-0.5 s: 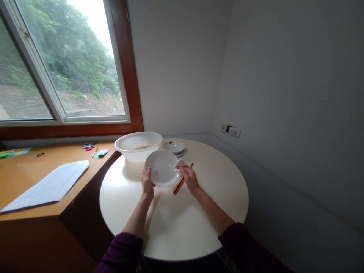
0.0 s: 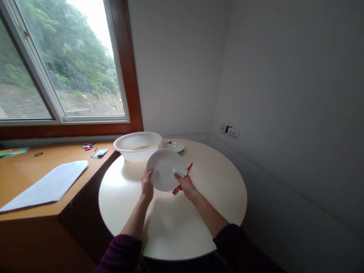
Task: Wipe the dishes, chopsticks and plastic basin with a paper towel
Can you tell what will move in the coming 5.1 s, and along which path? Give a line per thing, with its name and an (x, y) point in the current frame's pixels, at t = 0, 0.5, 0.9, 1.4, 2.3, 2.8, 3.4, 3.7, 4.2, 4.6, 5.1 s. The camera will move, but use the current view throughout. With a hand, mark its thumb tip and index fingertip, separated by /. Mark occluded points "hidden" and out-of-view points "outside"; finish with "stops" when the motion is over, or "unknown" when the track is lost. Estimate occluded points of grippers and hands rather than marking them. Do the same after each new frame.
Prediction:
white bowl: (166, 170) (167, 165) (174, 171) (169, 167) (171, 170) (169, 170) (168, 173) (168, 176) (173, 182) (174, 187) (175, 188)
white paper towel: (182, 173) (180, 175) (187, 167) (182, 175) (187, 168) (184, 171) (187, 169) (186, 172) (184, 166) (171, 167) (167, 147)
left hand: (152, 168)/(153, 165) (165, 175)/(159, 164) (166, 181)/(164, 166) (162, 180)/(160, 165) (158, 184)/(160, 176) (157, 182)/(156, 175) (157, 173)/(155, 167) (150, 167)/(155, 166) (162, 172)/(162, 171) (161, 183)/(164, 176) (159, 184)/(163, 171)
right hand: (174, 173)/(176, 169) (172, 173)/(172, 172) (181, 169)/(183, 166) (173, 174)/(175, 174) (179, 171)/(181, 170) (177, 173)/(178, 172) (178, 170)/(181, 172) (178, 176)/(179, 176) (179, 175)/(184, 171) (175, 177)/(175, 169) (160, 153)/(165, 155)

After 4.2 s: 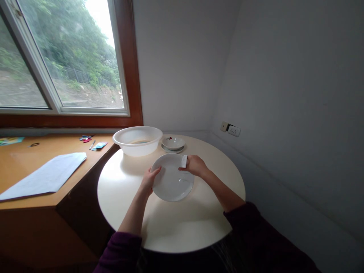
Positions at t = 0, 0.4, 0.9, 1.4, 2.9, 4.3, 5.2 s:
white bowl: (173, 177) (175, 183) (175, 183) (160, 167) hidden (150, 171) (138, 169)
white paper towel: (184, 162) (172, 162) (168, 142) (178, 151) (151, 151) hidden (165, 178)
left hand: (162, 167)/(162, 165) (162, 178)/(165, 171) (159, 178)/(163, 166) (156, 166)/(156, 165) unknown
right hand: (179, 170)/(184, 167) (175, 173)/(175, 164) (162, 147)/(166, 150) (170, 153)/(170, 151) (147, 172)/(137, 158) (158, 168)/(149, 167) (174, 168)/(168, 171)

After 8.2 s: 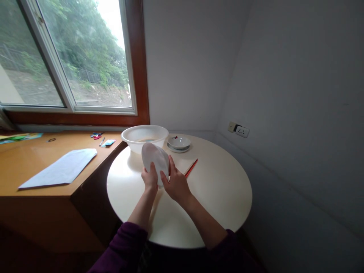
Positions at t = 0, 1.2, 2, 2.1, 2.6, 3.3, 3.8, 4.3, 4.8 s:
white bowl: (155, 162) (189, 130) (182, 136) (182, 137) (181, 138) stops
white paper towel: hidden (164, 182) (168, 184) (168, 184) (167, 183) (166, 185) (166, 185) (167, 185) (167, 189)
right hand: (162, 172)/(169, 156) (195, 133)/(192, 132) (186, 133)/(185, 135) unknown

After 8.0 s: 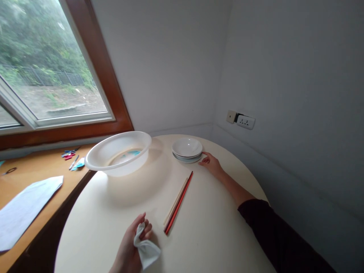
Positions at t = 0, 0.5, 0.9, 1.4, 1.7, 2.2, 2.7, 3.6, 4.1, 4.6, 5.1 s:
white paper towel: (146, 249) (149, 198) (153, 191) (153, 200) (142, 201) (143, 212) (144, 205) (147, 195) (144, 192) (145, 195) (136, 198)
dark brown chopstick: (180, 203) (180, 203) (180, 203) (179, 203) (177, 202) (177, 201) (177, 196) (158, 183) (154, 199) (150, 196) (141, 197)
bunch of red and pale wooden chopsticks: (178, 202) (178, 202) (178, 202) (175, 203) (172, 200) (170, 197) (168, 196) (156, 190) stops
left hand: (147, 213)/(141, 227) (144, 190)/(143, 184) (149, 186)/(146, 180) (152, 191)/(151, 182) (146, 188)/(145, 184) (152, 194)/(156, 192) (159, 200)/(162, 204) (141, 185)/(144, 178) (140, 184)/(145, 177) (143, 183)/(139, 184) (127, 179)/(128, 186)
right hand: (199, 163)/(202, 153) (184, 194)/(181, 193) (183, 195)/(181, 194) (183, 196)/(182, 195) (181, 200)/(180, 197) (181, 199)/(180, 199) (180, 194)/(180, 195) (162, 187)/(158, 188) (149, 198)/(142, 192) (154, 194)/(146, 191) (147, 202)/(147, 207)

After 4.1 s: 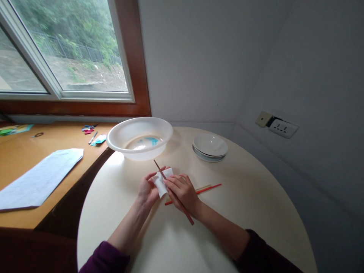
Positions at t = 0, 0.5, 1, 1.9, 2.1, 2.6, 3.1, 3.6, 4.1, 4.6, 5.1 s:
white paper towel: (162, 182) (163, 186) (155, 187) (154, 185) (151, 184) (147, 184) (157, 187) (162, 182) (163, 185) (172, 189) (165, 182)
dark brown chopstick: (173, 192) (169, 188) (160, 187) (161, 189) (166, 192) (174, 197) (190, 190) (207, 186) (213, 180) (202, 207) (172, 186)
left hand: (159, 174)/(165, 167) (162, 173)/(159, 173) (147, 166)/(148, 173) (149, 166)/(143, 179) (146, 166)/(140, 177) (147, 166)/(141, 175) (156, 165)/(159, 175) (157, 168)/(166, 168) (159, 169)/(172, 171) (171, 180)/(179, 174) (164, 169)/(170, 169)
right hand: (168, 190)/(161, 183) (175, 188)/(167, 183) (168, 195)/(166, 199) (177, 201)/(177, 205) (180, 204)/(180, 208) (186, 204)/(187, 209) (193, 195)/(189, 193) (200, 185)/(196, 184) (212, 176)/(208, 181) (192, 189)/(190, 197) (182, 195)/(180, 205)

